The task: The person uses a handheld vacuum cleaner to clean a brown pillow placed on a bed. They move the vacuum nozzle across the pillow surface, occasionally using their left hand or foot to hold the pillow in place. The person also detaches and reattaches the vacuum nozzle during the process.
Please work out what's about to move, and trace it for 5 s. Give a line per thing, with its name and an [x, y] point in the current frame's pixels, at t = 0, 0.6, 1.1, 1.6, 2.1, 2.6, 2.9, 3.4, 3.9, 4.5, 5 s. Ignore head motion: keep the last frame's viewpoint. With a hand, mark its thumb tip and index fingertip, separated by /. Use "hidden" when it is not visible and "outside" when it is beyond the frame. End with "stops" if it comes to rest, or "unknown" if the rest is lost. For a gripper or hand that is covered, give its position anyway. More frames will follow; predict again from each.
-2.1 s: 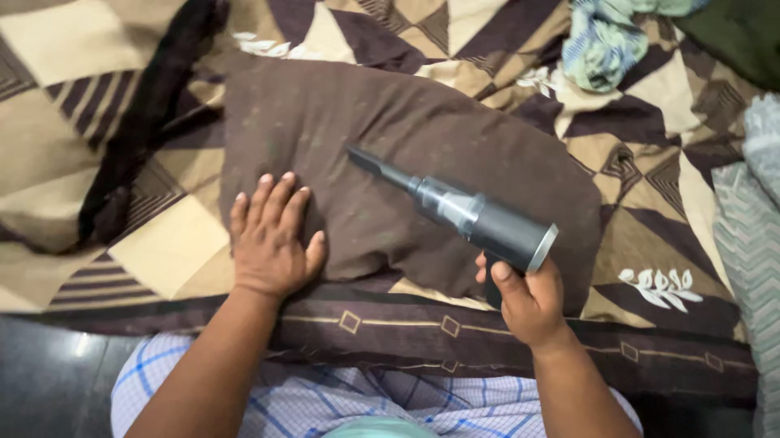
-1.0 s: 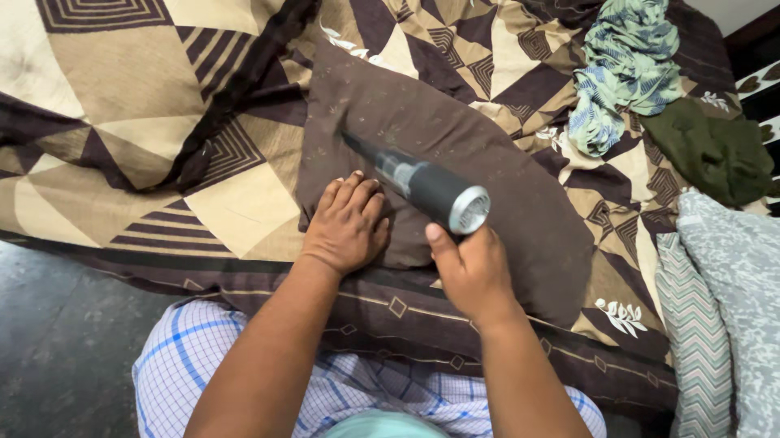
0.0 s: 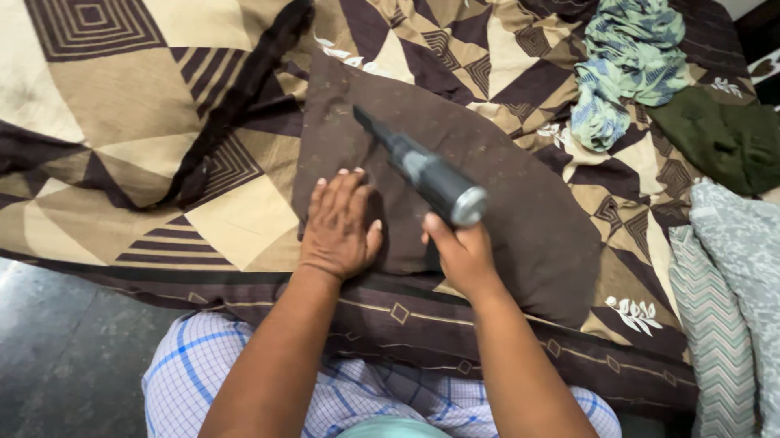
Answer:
black and silver handheld vacuum: [429, 174] [512, 294] [455, 236] [589, 284] [539, 259] [635, 300] [592, 282] [571, 260] [543, 242] [636, 299] [564, 275]
brown pillow: [445, 185] [445, 185] [445, 185] [445, 185] [435, 204] [429, 192] [435, 193] [429, 187] stops
left hand: [376, 226]/[366, 185] [378, 225]/[359, 181] [375, 225]/[359, 184] [368, 223]/[355, 185] [360, 218]/[326, 181] [345, 167]/[339, 116] [443, 229]/[428, 171] [446, 242]/[426, 172] [445, 241]/[424, 173] [434, 216]/[423, 176] [434, 210]/[423, 173]
right hand: [430, 219]/[427, 223] [518, 340]/[513, 328] [454, 287]/[469, 265] [593, 314]/[596, 298] [553, 288]/[572, 267] [632, 311]/[651, 298] [596, 298]/[614, 281] [576, 278]/[594, 259] [551, 265]/[563, 249] [632, 306]/[650, 298] [581, 289]/[603, 271]

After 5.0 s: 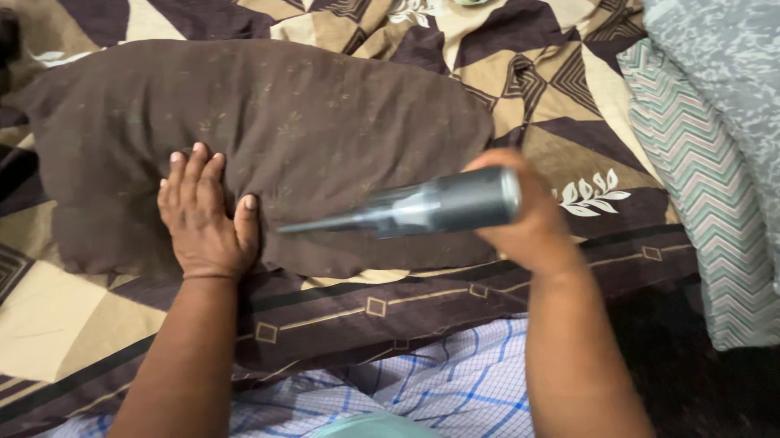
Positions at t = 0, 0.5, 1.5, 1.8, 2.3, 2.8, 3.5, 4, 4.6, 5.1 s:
black and silver handheld vacuum: [434, 204] [609, 197] [621, 186] [618, 195] [566, 155] [416, 206] [354, 112] [267, 105] [193, 156] [170, 76]
left hand: [254, 194]/[218, 154] [256, 191]/[220, 152] [250, 188]/[214, 152] [249, 189]/[215, 151] [250, 189]/[215, 149] [321, 214]/[294, 159] [331, 223]/[300, 168] stops
right hand: [466, 209]/[478, 178] [605, 204]/[634, 192] [620, 191]/[651, 179] [618, 210]/[648, 181] [560, 205]/[574, 168] [437, 287]/[475, 193] [405, 213]/[388, 152] [287, 162]/[302, 110] [251, 225]/[249, 162] [190, 124]/[202, 88]

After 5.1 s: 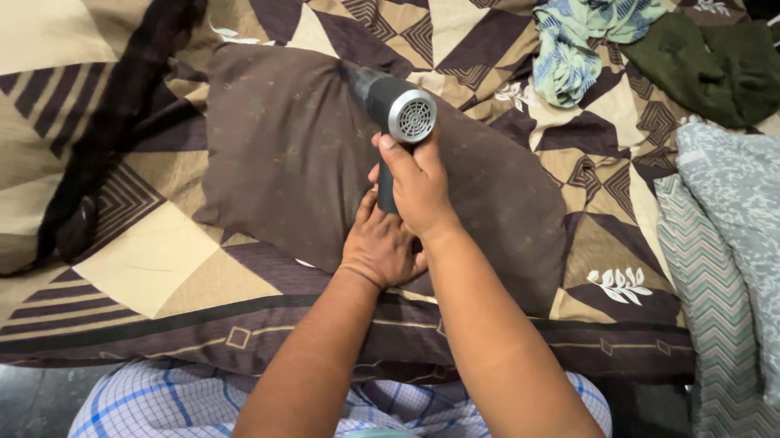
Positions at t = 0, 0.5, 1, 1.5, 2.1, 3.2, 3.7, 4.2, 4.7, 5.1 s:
black and silver handheld vacuum: [388, 101] [402, 143] [363, 92] [355, 133] [272, 178] [322, 158] [279, 106] [340, 108] [296, 79] [490, 185]
left hand: [433, 250]/[423, 196] [426, 242]/[425, 191] [432, 239]/[429, 197] [435, 226]/[424, 176] [429, 240]/[419, 194] [434, 238]/[422, 187] [435, 237]/[426, 185] [373, 178]/[345, 150] [432, 233]/[428, 184] [428, 249]/[422, 214]
right hand: [389, 139]/[399, 115] [418, 191]/[426, 138] [363, 135]/[394, 82] [381, 206]/[399, 135] [293, 227]/[303, 158] [341, 206]/[357, 143] [284, 143]/[308, 95] [352, 151]/[350, 129] [297, 111]/[307, 94] [499, 229]/[513, 191]

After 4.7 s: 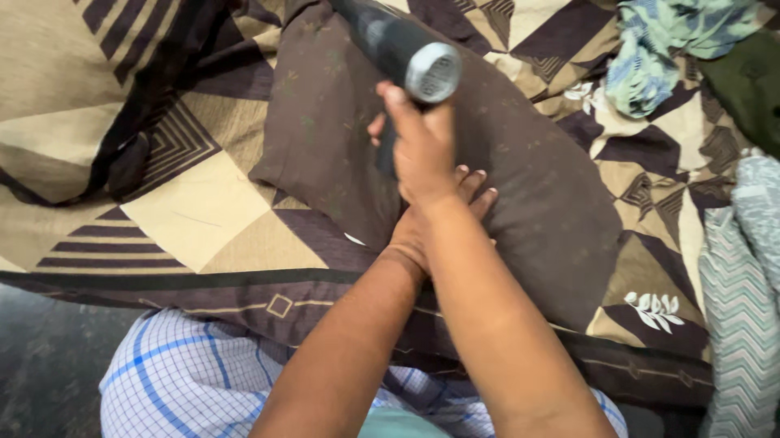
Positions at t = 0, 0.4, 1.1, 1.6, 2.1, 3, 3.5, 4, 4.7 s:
black and silver handheld vacuum: [397, 51] [567, 206] [551, 190] [557, 191] [561, 196] [779, 246] [600, 223] [550, 249] [440, 156]
brown pillow: [433, 158] [433, 158] [433, 158] [433, 158] [433, 158] [696, 140] [416, 154] [429, 144] [429, 144]
left hand: [487, 240]/[493, 189] [484, 257]/[488, 221] [488, 345]/[484, 321] [467, 326]/[462, 292] [531, 336]/[531, 291] unknown
right hand: [392, 87]/[400, 70] [567, 253]/[587, 216] [555, 228]/[529, 223] [561, 226]/[530, 222] [559, 230]/[539, 220] [692, 251]/[697, 233] [575, 263]/[569, 240] [565, 313]/[543, 262] [438, 214]/[477, 155]

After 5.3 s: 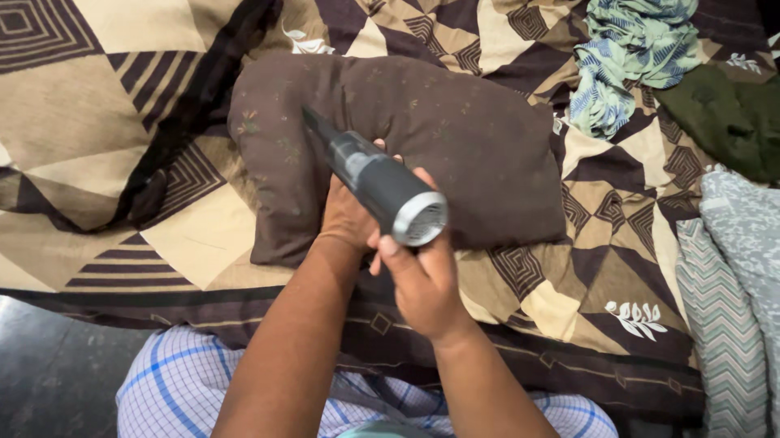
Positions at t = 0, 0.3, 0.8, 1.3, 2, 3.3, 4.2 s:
black and silver handheld vacuum: [380, 183] [349, 161] [380, 154] [340, 170] [428, 171] [558, 233] [502, 196]
left hand: [398, 204]/[397, 166] [391, 175]/[382, 144] [394, 195]/[398, 155] [401, 202]/[392, 153] [387, 209]/[378, 172] [422, 264]/[428, 212] [421, 252]/[434, 209]
right hand: [393, 239]/[420, 175] [350, 210]/[380, 150] [382, 210]/[396, 156] [344, 225]/[365, 163] [440, 236]/[424, 204] [608, 278]/[584, 222] [534, 247]/[536, 195]

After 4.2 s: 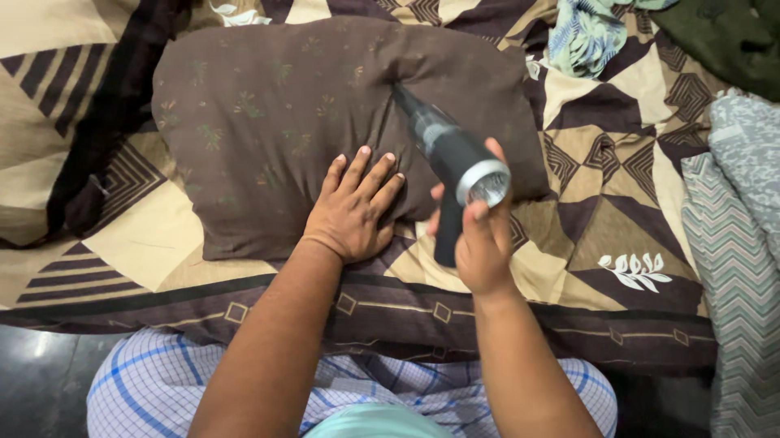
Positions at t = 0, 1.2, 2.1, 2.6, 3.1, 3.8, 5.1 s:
black and silver handheld vacuum: [451, 151] [370, 135] [576, 188] [620, 209] [562, 257] [621, 197] [452, 121]
right hand: [486, 205]/[496, 144] [427, 183]/[392, 134] [645, 249]/[587, 195] [693, 273]/[623, 215] [647, 320]/[593, 235] [695, 236]/[630, 205] [490, 165]/[478, 131]

